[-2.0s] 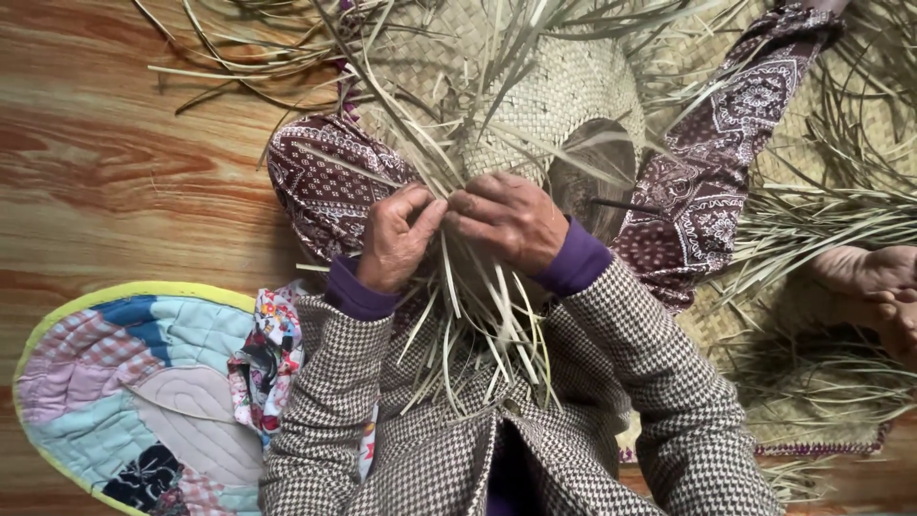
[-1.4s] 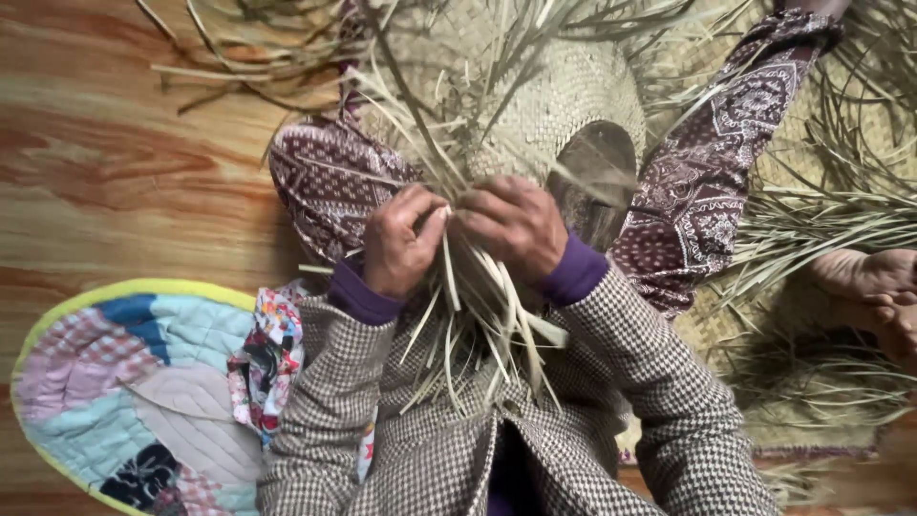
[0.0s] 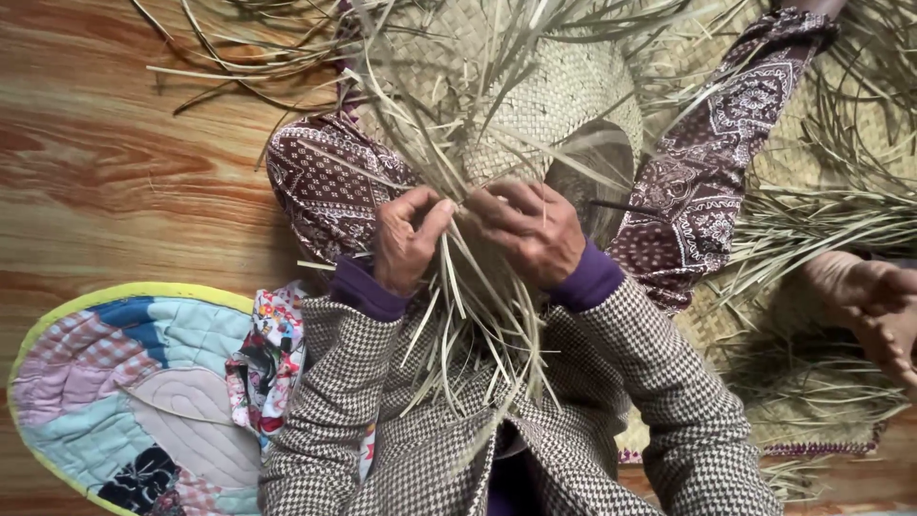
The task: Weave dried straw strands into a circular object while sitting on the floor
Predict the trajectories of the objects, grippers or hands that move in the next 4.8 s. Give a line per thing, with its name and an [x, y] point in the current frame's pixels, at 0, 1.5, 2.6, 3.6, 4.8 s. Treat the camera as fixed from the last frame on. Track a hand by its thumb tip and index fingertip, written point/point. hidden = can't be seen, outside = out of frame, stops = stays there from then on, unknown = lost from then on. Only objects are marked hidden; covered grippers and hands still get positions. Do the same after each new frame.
left hand: [450, 206]/[452, 213] [463, 199]/[464, 205] [468, 194]/[464, 203] [457, 178]/[464, 202] [457, 185]/[455, 219]
right hand: [476, 228]/[474, 221] [476, 215]/[469, 199] [482, 227]/[476, 215] [524, 183]/[526, 192] [495, 235]/[486, 224]

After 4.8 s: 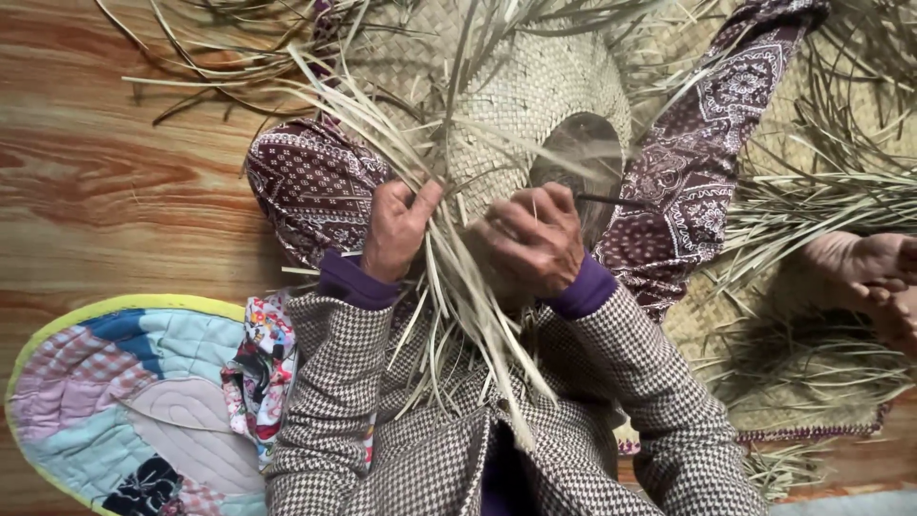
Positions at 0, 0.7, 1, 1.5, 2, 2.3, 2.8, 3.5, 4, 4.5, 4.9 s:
left hand: [441, 184]/[441, 219] [441, 188]/[442, 215] [461, 199]/[460, 203] [463, 209]/[458, 200] [451, 198]/[450, 212] [461, 204]/[457, 206] [452, 201]/[453, 208] [457, 206]/[444, 183] [453, 213]/[444, 188] [458, 218]/[448, 197] [469, 215]/[453, 195]
right hand: [481, 234]/[473, 223] [456, 272]/[464, 275] [455, 313]/[470, 314] [515, 246]/[522, 221] [520, 229]/[521, 225] [522, 228]/[531, 237] [520, 292]/[477, 255] [450, 289]/[449, 278] [466, 236]/[467, 229] [457, 197]/[459, 191] [460, 199]/[465, 194]

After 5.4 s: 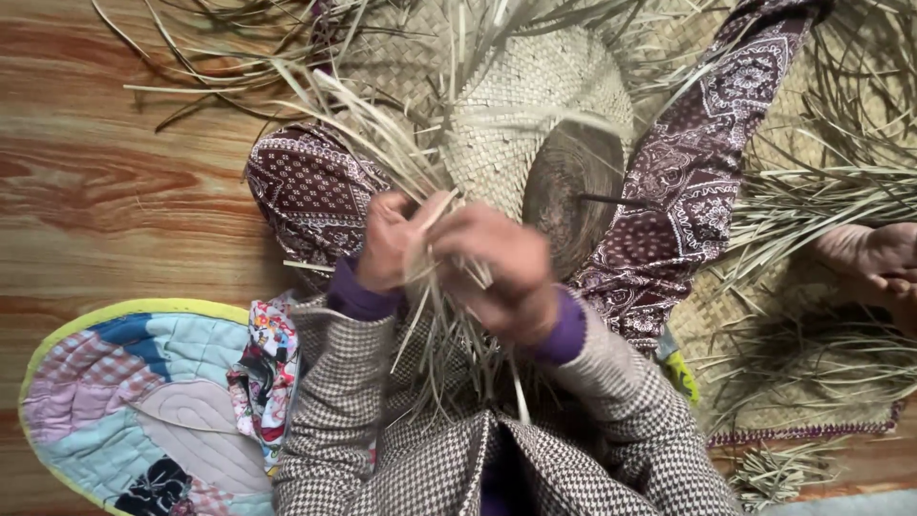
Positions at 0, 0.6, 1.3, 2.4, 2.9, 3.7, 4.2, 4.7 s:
left hand: [440, 202]/[443, 204] [413, 213]/[421, 206] [418, 211]/[422, 209] [425, 196]/[407, 200] [444, 199]/[447, 201] [437, 198]/[434, 196] [434, 207]/[435, 208] [430, 207]/[427, 226]
right hand: [430, 263]/[430, 256] [376, 298]/[356, 286] [437, 193]/[435, 190] [470, 165]/[463, 162] [442, 154]/[432, 145] [471, 258]/[452, 251] [454, 279]/[452, 272] [463, 220]/[467, 224]

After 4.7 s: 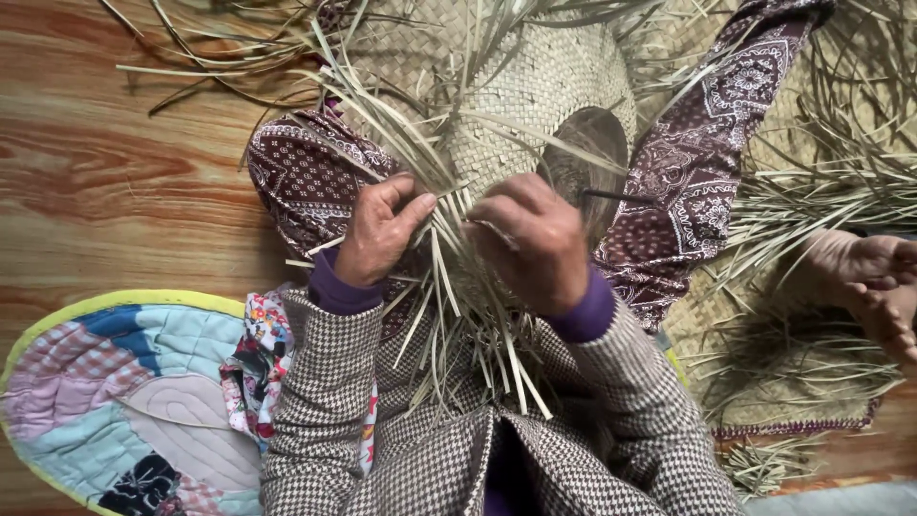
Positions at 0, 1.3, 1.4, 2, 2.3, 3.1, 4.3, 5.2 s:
left hand: [436, 201]/[433, 221] [433, 201]/[442, 208] [435, 201]/[442, 210] [438, 198]/[439, 212] [440, 200]/[441, 209] [439, 204]/[443, 197] stops
right hand: [472, 215]/[476, 219] [449, 249]/[447, 248] [453, 248]/[450, 244] [454, 229]/[463, 229] [443, 223]/[429, 209] [429, 182]/[432, 177] [466, 217]/[481, 213] [446, 206]/[445, 202]

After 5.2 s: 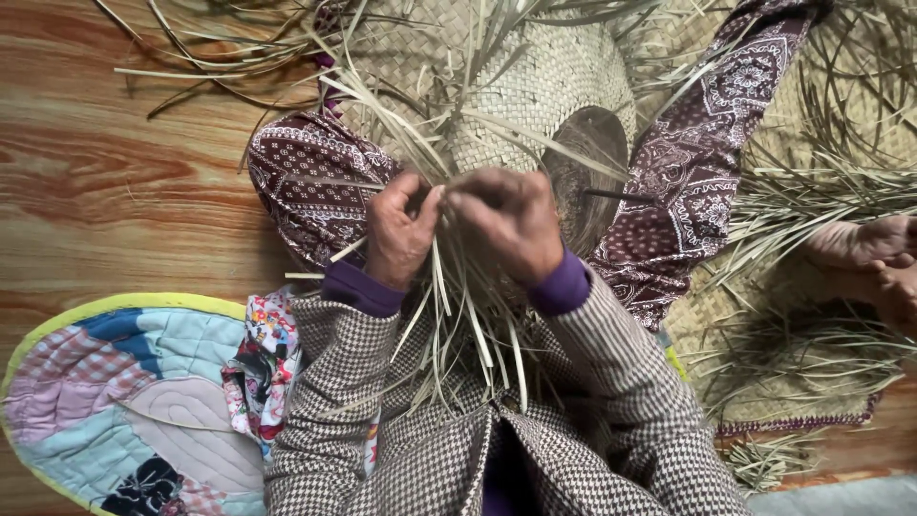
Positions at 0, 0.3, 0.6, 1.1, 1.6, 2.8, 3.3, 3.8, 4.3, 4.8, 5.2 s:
right hand: [444, 204]/[443, 201] [453, 175]/[441, 170] [455, 155]/[449, 152] [452, 141]/[455, 150] [425, 170]/[439, 169] [424, 159]/[439, 163] [425, 167]/[441, 167] [452, 230]/[452, 231] [454, 217]/[473, 214] [470, 211]/[484, 208] [477, 189]/[479, 190]

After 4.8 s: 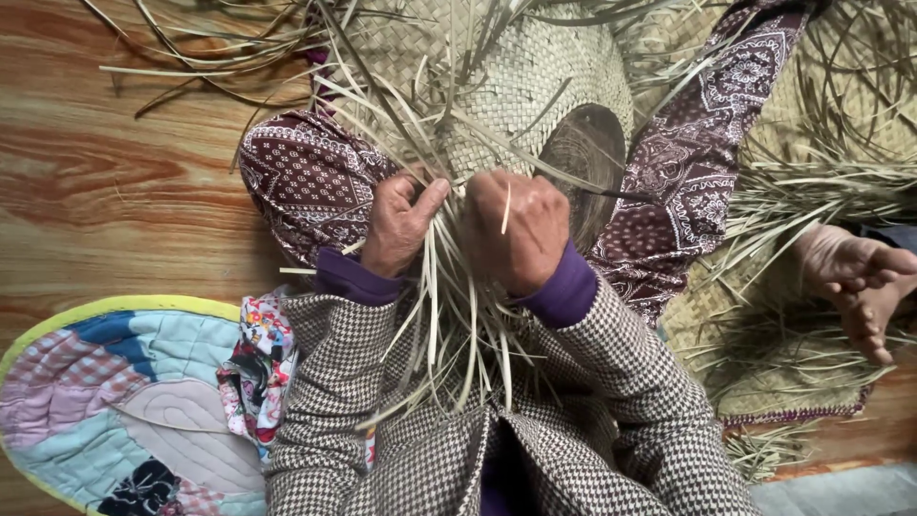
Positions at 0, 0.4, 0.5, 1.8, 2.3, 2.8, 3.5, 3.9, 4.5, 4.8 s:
left hand: [445, 184]/[448, 198] [447, 187]/[452, 197] [447, 187]/[451, 198] [447, 183]/[453, 189] [446, 188]/[451, 196] [451, 190]/[454, 189] [446, 183]/[445, 192] [452, 183]/[452, 174] [454, 184]/[455, 186] [458, 183]/[458, 180]
right hand: [469, 210]/[483, 206] [475, 188]/[477, 189] [480, 185]/[483, 186] [451, 174]/[471, 163] [482, 174]/[492, 176] [454, 149]/[464, 144] [473, 135]/[463, 122] [441, 157]/[447, 150] [472, 202]/[468, 199] [453, 156]/[444, 159]

